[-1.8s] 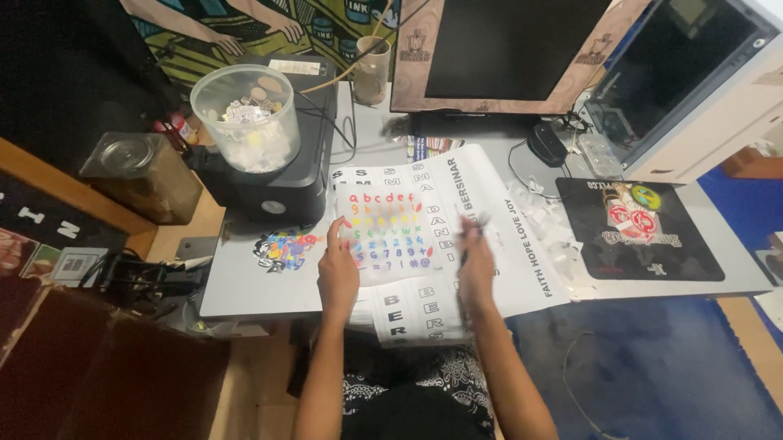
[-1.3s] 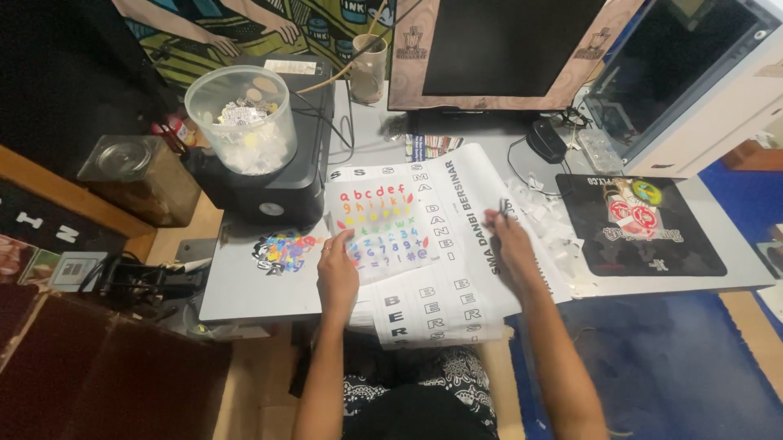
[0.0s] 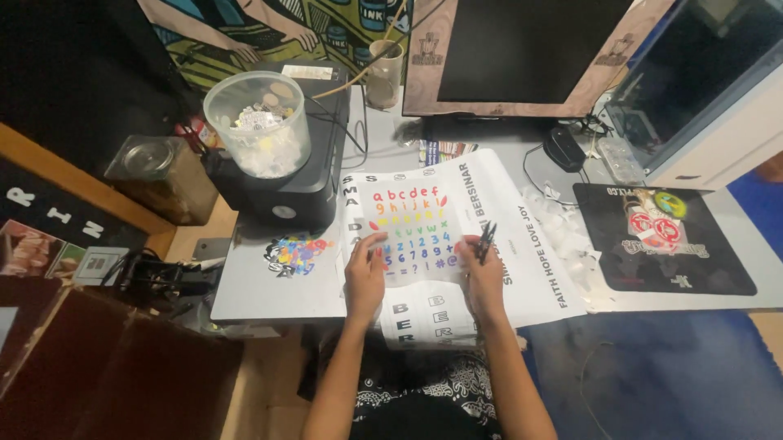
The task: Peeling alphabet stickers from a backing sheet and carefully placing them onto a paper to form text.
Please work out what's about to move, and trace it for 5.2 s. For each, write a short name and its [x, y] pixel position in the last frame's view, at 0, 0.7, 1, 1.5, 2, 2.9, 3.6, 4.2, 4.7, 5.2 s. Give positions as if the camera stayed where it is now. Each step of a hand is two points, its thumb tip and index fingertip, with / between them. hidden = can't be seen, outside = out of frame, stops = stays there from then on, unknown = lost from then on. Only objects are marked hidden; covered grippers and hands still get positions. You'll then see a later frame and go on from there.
colorful alphabet sticker sheet: [414, 231] [421, 222] [431, 229] [410, 217] [416, 217] [416, 254] [429, 236] [436, 242] stops
black thread snips: [486, 241] [495, 243] [499, 244] [485, 244] [488, 244] [491, 244] [503, 245] [457, 263] [425, 310] [426, 294]
left hand: [378, 249]/[385, 236] [382, 252]/[356, 229] [388, 258]/[390, 247] [378, 253]/[374, 243] [404, 265]/[391, 253] [380, 251]/[362, 237] [393, 254]/[393, 250] [404, 271]/[410, 248] [409, 275]/[412, 247] [410, 278]/[405, 236]
right hand: [458, 240]/[459, 237] [474, 239]/[474, 235] [484, 241]/[482, 236] [463, 242]/[462, 242] [458, 239]/[461, 234] [473, 242]/[469, 234] [496, 246]/[486, 230] [465, 271]/[436, 273] [430, 313]/[416, 333] [430, 301]/[424, 324]

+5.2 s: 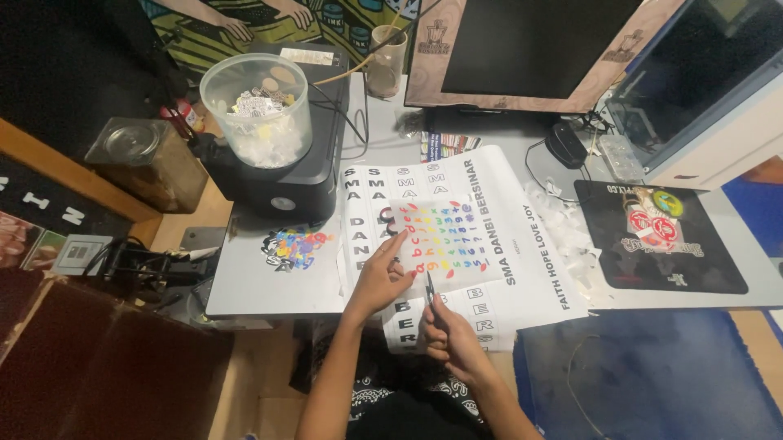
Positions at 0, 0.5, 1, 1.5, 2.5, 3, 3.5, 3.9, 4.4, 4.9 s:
right hand: [434, 298]/[428, 322] [435, 295]/[431, 317] [436, 293]/[432, 317] [439, 293]/[414, 313] [437, 282]/[429, 302] [435, 282]/[435, 304] [429, 292]/[431, 316] [429, 290]/[440, 323] [431, 292]/[435, 317] [431, 289]/[433, 314]

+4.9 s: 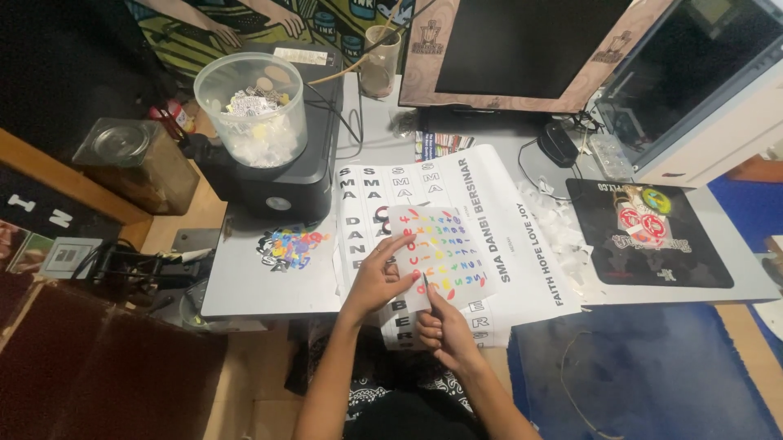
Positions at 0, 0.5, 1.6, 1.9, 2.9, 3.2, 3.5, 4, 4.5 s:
colorful alphabet sticker sheet: [442, 253] [439, 257] [446, 263] [450, 266] [427, 244] [434, 249] [439, 256] [444, 260] [449, 261]
black thread snips: [426, 284] [425, 285] [427, 286] [426, 282] [424, 311] [445, 294] [428, 293] [430, 290] [426, 275]
left hand: [417, 277]/[416, 238] [412, 269]/[414, 244] [417, 275]/[420, 246] [418, 279]/[423, 247] [396, 252]/[400, 234] [401, 260]/[409, 242] [405, 265]/[411, 244] [412, 271]/[414, 245] [412, 265]/[418, 251]
right hand: [427, 287]/[430, 311] [425, 290]/[427, 311] [425, 288]/[424, 301] [424, 286]/[423, 296] [425, 304]/[422, 329] [452, 284]/[435, 309] [429, 281]/[421, 306] [431, 273]/[428, 301] [425, 263]/[407, 286]

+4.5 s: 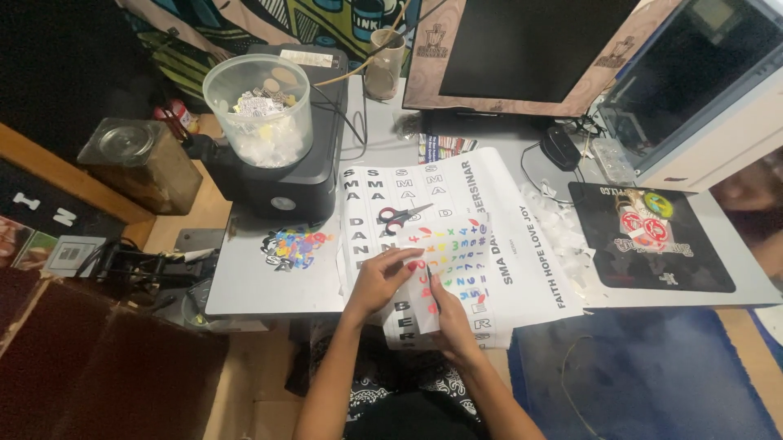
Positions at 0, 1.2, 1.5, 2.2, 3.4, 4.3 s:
colorful alphabet sticker sheet: [453, 262] [453, 265] [457, 266] [463, 266] [467, 292] [464, 285]
sticker strip with red letters a–f: [421, 287] [423, 299] [427, 306] [434, 316] [425, 311] [424, 316]
left hand: [416, 265]/[422, 251] [410, 262]/[420, 250] [415, 273]/[424, 255] [419, 282]/[432, 263] [428, 300]/[433, 269] [426, 304]/[434, 264]
right hand: [429, 262]/[410, 285] [427, 281]/[407, 283] [431, 278]/[410, 285] [433, 276]/[410, 276] [421, 279]/[442, 300] [418, 278]/[436, 298]

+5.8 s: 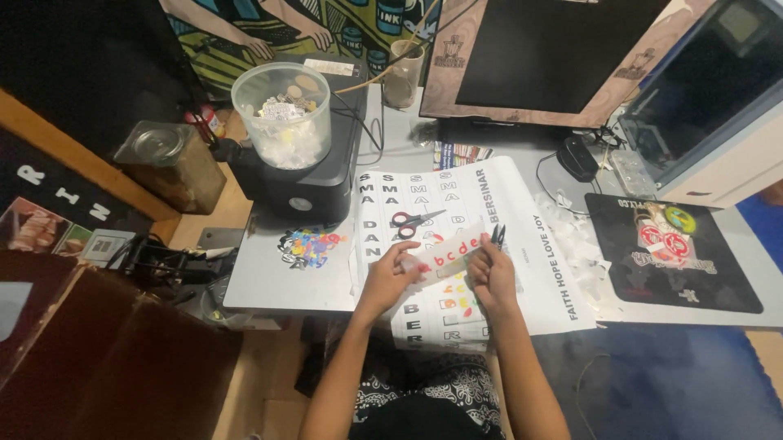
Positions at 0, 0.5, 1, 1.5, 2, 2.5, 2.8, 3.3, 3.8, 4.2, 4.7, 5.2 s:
black thread snips: [497, 238] [505, 241] [503, 238] [497, 233] [492, 232] [492, 231] [483, 242] [462, 254] [433, 248] [420, 257] [424, 259] [429, 260]
sticker strip with red letters a–f: [451, 254] [450, 249] [439, 242] [442, 237] [440, 248] [440, 247] [435, 238] [429, 216] [415, 226] [414, 231] [415, 237] [436, 240]
left hand: [423, 271]/[419, 246] [409, 257]/[414, 244] [399, 255]/[404, 242] [404, 255]/[404, 242] [408, 252]/[404, 238] [415, 254]/[411, 238] [408, 247]/[407, 237] [405, 237]/[404, 239] [400, 235]/[397, 236] [406, 246]/[398, 234] [406, 248]/[399, 236] [414, 254]/[409, 240]
right hand: [480, 236]/[490, 253] [487, 236]/[495, 250] [482, 237]/[487, 241] [481, 235]/[477, 241] [477, 235]/[472, 241] [475, 234]/[470, 240] [492, 232]/[465, 246] [459, 256]/[455, 242] [437, 242]/[425, 264] [421, 255]/[415, 265] [431, 251]/[416, 273] [436, 256]/[421, 270]

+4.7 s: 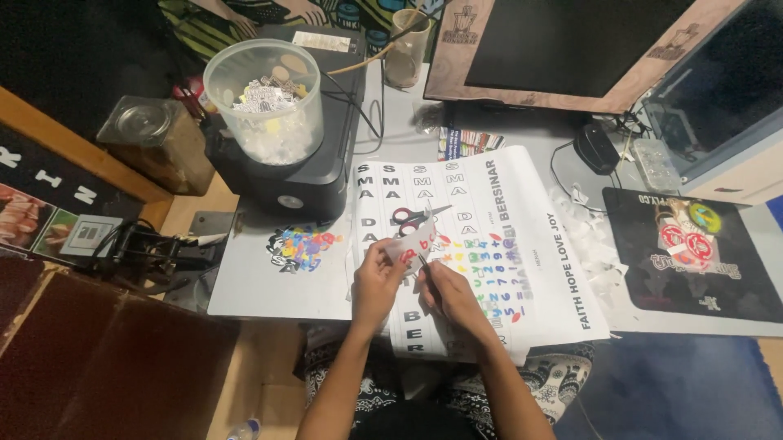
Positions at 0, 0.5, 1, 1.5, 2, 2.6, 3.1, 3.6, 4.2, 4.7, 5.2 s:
sticker strip with red letters a–f: [416, 246] [439, 250] [444, 252] [443, 254] [438, 256] [439, 255] [456, 249] [461, 245] [437, 260] [422, 260] [419, 252]
left hand: [405, 258]/[397, 243] [414, 266]/[409, 249] [418, 269]/[414, 256] [420, 270]/[413, 258] [422, 271]/[415, 258] [418, 265]/[415, 256] [421, 271]/[420, 263] [422, 274]/[423, 266] [419, 274]/[420, 269] [419, 276]/[421, 271] [399, 263]/[406, 249]
right hand: [433, 263]/[416, 285] [438, 266]/[422, 279] [441, 264]/[429, 287] [442, 267]/[429, 284] [442, 268]/[433, 289] [441, 267]/[436, 289] [440, 268]/[439, 290] [441, 270]/[440, 291] [441, 266]/[437, 290] [443, 264]/[434, 289] [447, 270]/[428, 285]

